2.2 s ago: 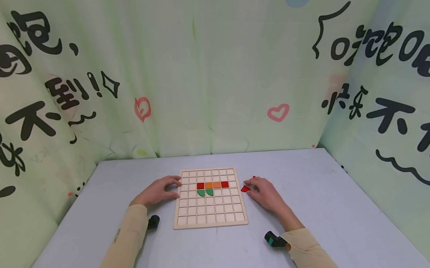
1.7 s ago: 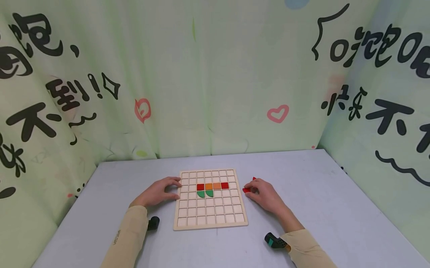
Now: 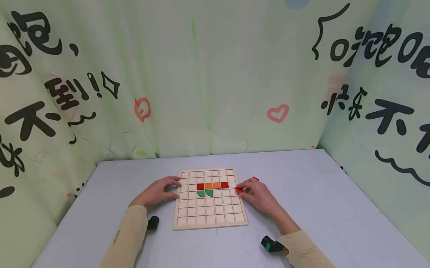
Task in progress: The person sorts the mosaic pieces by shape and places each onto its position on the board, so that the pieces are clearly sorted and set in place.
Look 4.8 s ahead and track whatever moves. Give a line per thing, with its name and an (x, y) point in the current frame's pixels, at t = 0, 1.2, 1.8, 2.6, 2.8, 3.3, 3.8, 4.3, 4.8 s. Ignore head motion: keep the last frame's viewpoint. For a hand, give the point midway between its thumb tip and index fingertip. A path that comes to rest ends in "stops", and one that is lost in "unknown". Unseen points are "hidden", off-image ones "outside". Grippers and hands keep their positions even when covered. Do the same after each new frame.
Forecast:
red quarter-circle mosaic piece: (239, 190) (232, 192) (224, 193) (217, 192) stops
right hand: (243, 190) (236, 191) (229, 193) (223, 191) stops

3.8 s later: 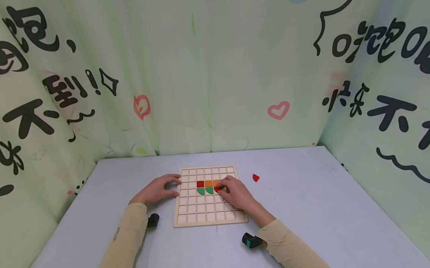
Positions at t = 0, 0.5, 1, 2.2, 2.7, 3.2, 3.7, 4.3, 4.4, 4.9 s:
red quarter-circle mosaic piece: (256, 177) (256, 177) (256, 177) (256, 177) (256, 177) (255, 177) (254, 178) (249, 181) stops
right hand: (223, 188) (224, 188) (224, 189) (261, 177) (262, 178) (261, 178) (260, 178) (255, 180) stops

